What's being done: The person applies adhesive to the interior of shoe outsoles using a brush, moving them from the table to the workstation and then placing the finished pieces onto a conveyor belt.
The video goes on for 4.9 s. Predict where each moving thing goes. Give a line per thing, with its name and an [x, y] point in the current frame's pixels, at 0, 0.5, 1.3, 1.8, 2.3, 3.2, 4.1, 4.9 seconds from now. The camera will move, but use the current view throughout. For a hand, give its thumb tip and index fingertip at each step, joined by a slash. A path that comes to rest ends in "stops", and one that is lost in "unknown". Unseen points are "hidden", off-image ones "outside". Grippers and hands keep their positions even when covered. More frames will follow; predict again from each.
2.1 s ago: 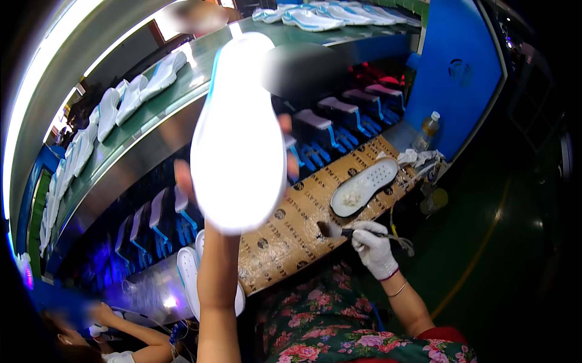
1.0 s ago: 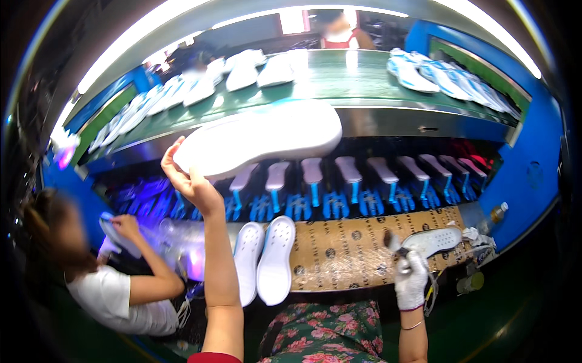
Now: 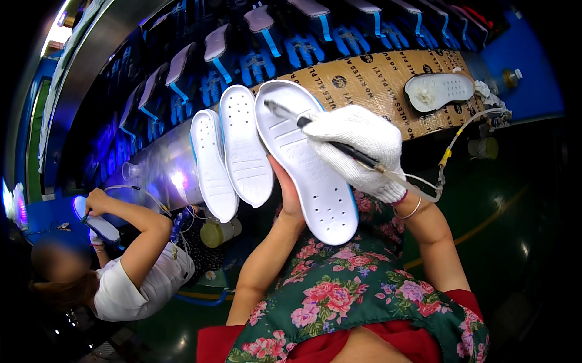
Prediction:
glue brush with feed tube: [323, 134] [325, 128] [299, 188] [302, 177] [309, 185] [311, 183] [329, 132] [320, 126]
white outsole with blue trim: [305, 163] [302, 158] [264, 121] [267, 109] [289, 99] [324, 135] [317, 170] [310, 135]
left hand: [267, 156]/[307, 130] [261, 160]/[299, 133] [212, 143]/[296, 116] [198, 123]/[276, 84] [216, 84]/[303, 64] [336, 101]/[324, 107] [305, 104]/[343, 93] [284, 155]/[318, 128]
right hand: [322, 144]/[315, 126] [326, 143]/[321, 126] [312, 205]/[298, 195] [312, 194]/[302, 187] [317, 198]/[310, 191] [323, 183]/[318, 179] [342, 126]/[334, 118] [321, 149]/[312, 125]

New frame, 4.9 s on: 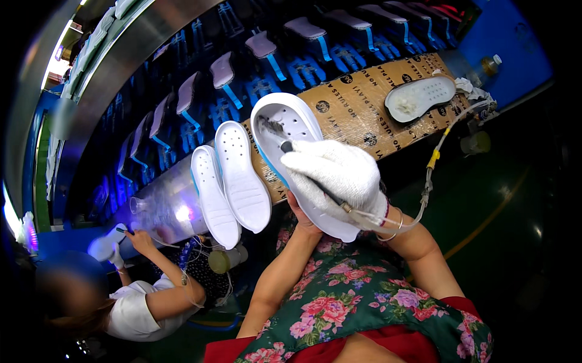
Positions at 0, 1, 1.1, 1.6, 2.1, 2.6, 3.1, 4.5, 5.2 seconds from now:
glue brush with feed tube: [300, 159] [292, 167] [289, 183] [300, 185] [316, 191] [312, 219] [323, 199] [375, 149] [382, 129]
white outsole with blue trim: [298, 163] [270, 139] [268, 139] [258, 136] [269, 128] [304, 132] [313, 115] hidden hidden
left hand: [277, 184]/[308, 155] [246, 172]/[290, 130] [242, 169]/[293, 128] [231, 164]/[286, 121] [227, 157]/[297, 115] [238, 135]/[319, 120] [242, 132]/[311, 116] outside [74, 131]/[72, 120]
right hand: [304, 179]/[292, 160] [297, 186]/[288, 175] [296, 194]/[287, 183] [307, 203]/[300, 195] [321, 209]/[315, 202] [326, 234]/[314, 230] [324, 215]/[319, 206] [375, 147]/[372, 141] [387, 129]/[382, 121]

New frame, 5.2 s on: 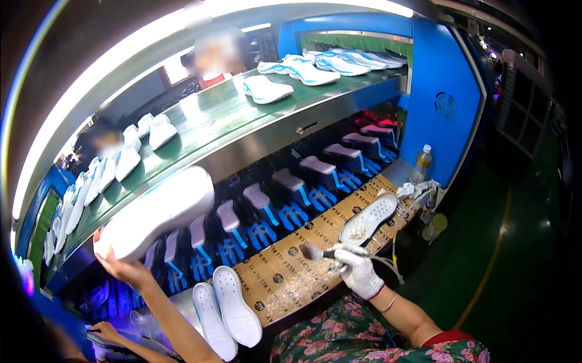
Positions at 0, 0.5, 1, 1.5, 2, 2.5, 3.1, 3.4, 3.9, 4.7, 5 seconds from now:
glue brush with feed tube: [335, 255] [283, 288] [278, 286] [272, 294] [275, 315] [269, 322] [279, 321] [281, 313] [285, 320] [308, 271] [303, 281]
white outsole with blue trim: [156, 213] [296, 327] [280, 312] [274, 311] [251, 299] [238, 291] [243, 278] [256, 276] [283, 281] [246, 266] [283, 301]
left hand: [110, 238]/[106, 228] [264, 306]/[291, 297] [249, 313]/[281, 291] [248, 313]/[277, 289] [226, 310]/[268, 289] [207, 304]/[252, 277] [201, 282]/[246, 257] [211, 267]/[263, 249] [271, 259]/[290, 263] [242, 265]/[253, 250] [264, 304]/[289, 288]
right hand: [338, 254]/[334, 249] [287, 292]/[279, 285] [279, 292]/[271, 285] [279, 305]/[269, 298] [283, 317]/[272, 312] [280, 326]/[272, 324] [286, 329]/[280, 324] [288, 324]/[280, 319] [290, 325]/[283, 321] [315, 270]/[311, 264] [309, 278]/[306, 273]

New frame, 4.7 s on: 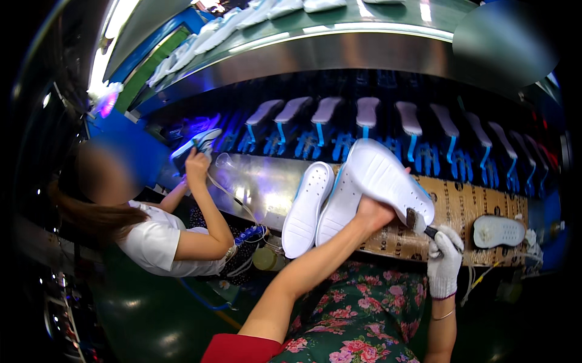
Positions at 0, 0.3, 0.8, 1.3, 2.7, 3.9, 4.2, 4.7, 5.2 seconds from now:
glue brush with feed tube: [431, 232] [421, 238] [423, 234] [411, 230] [396, 248] [400, 259] [397, 264] [426, 250] [424, 259]
white outsole with blue trim: [389, 183] [393, 245] [386, 231] [384, 228] [391, 197] [419, 212] [429, 219] [414, 215] [405, 221]
left hand: [380, 176]/[400, 170] [370, 231]/[402, 233] [363, 235]/[397, 230] [365, 237]/[398, 232] [356, 200]/[410, 198] [388, 176]/[433, 207] [392, 179]/[432, 206] [387, 188]/[422, 208] [375, 203]/[411, 214]
right hand: [437, 237]/[438, 228] [429, 241]/[429, 234] [417, 248]/[422, 231] [408, 240]/[414, 225] [389, 264]/[392, 256] [397, 277]/[397, 269] [391, 284]/[393, 275] [426, 253]/[425, 245] [426, 261]/[428, 253]

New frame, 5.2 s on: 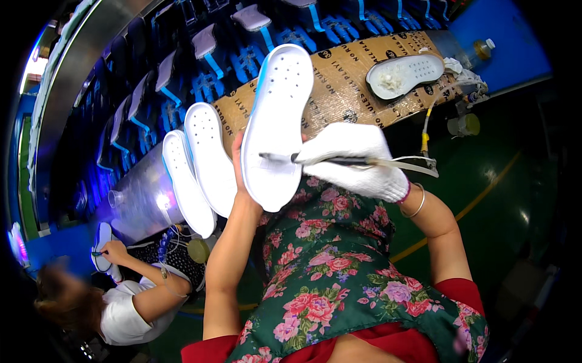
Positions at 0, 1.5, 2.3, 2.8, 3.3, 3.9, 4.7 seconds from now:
glue brush with feed tube: [314, 159] [349, 123] [295, 144] [262, 131] [259, 179] [253, 185] [265, 168]
white outsole with blue trim: hidden hidden [296, 197] [280, 169] [254, 158] [216, 134] [214, 104]
right hand: [318, 160]/[312, 150] [355, 122]/[352, 116] [298, 152]/[290, 137] [274, 149]/[257, 140] [272, 193]/[259, 183] [273, 203]/[262, 195] [276, 187]/[264, 180]

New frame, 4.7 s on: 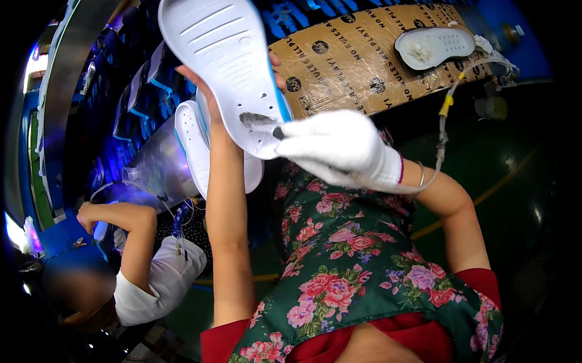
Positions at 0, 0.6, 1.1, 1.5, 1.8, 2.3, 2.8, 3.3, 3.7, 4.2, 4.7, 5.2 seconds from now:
glue brush with feed tube: [286, 135] [290, 152] [341, 97] [330, 103] [321, 102] [277, 101] [284, 113] [275, 144] [298, 140] [307, 176] [303, 159] [327, 133]
white outsole with blue trim: [229, 68] [305, 84] [263, 59] [301, 134] [298, 120] [294, 114] [273, 109] [255, 91] [239, 86] [248, 81] [283, 82] [293, 71]
left hand: [170, 77]/[256, 37] [283, 44]/[316, 63] [244, 54]/[275, 39] [259, 135]/[308, 111] [253, 150]/[311, 110] [262, 139]/[300, 102] [252, 130]/[287, 93] [233, 126]/[278, 78] [213, 123]/[267, 67] [200, 113]/[279, 55] [199, 87]/[310, 65] [220, 76]/[292, 54]
right hand: [298, 157]/[285, 149] [302, 171]/[294, 167] [350, 99]/[345, 89] [340, 101]/[335, 95] [327, 112]/[318, 92] [287, 127]/[272, 106] [284, 134]/[275, 114] [287, 154]/[277, 143] [300, 162]/[287, 151] [313, 179]/[304, 173] [318, 180]/[304, 174] [330, 146]/[323, 132]

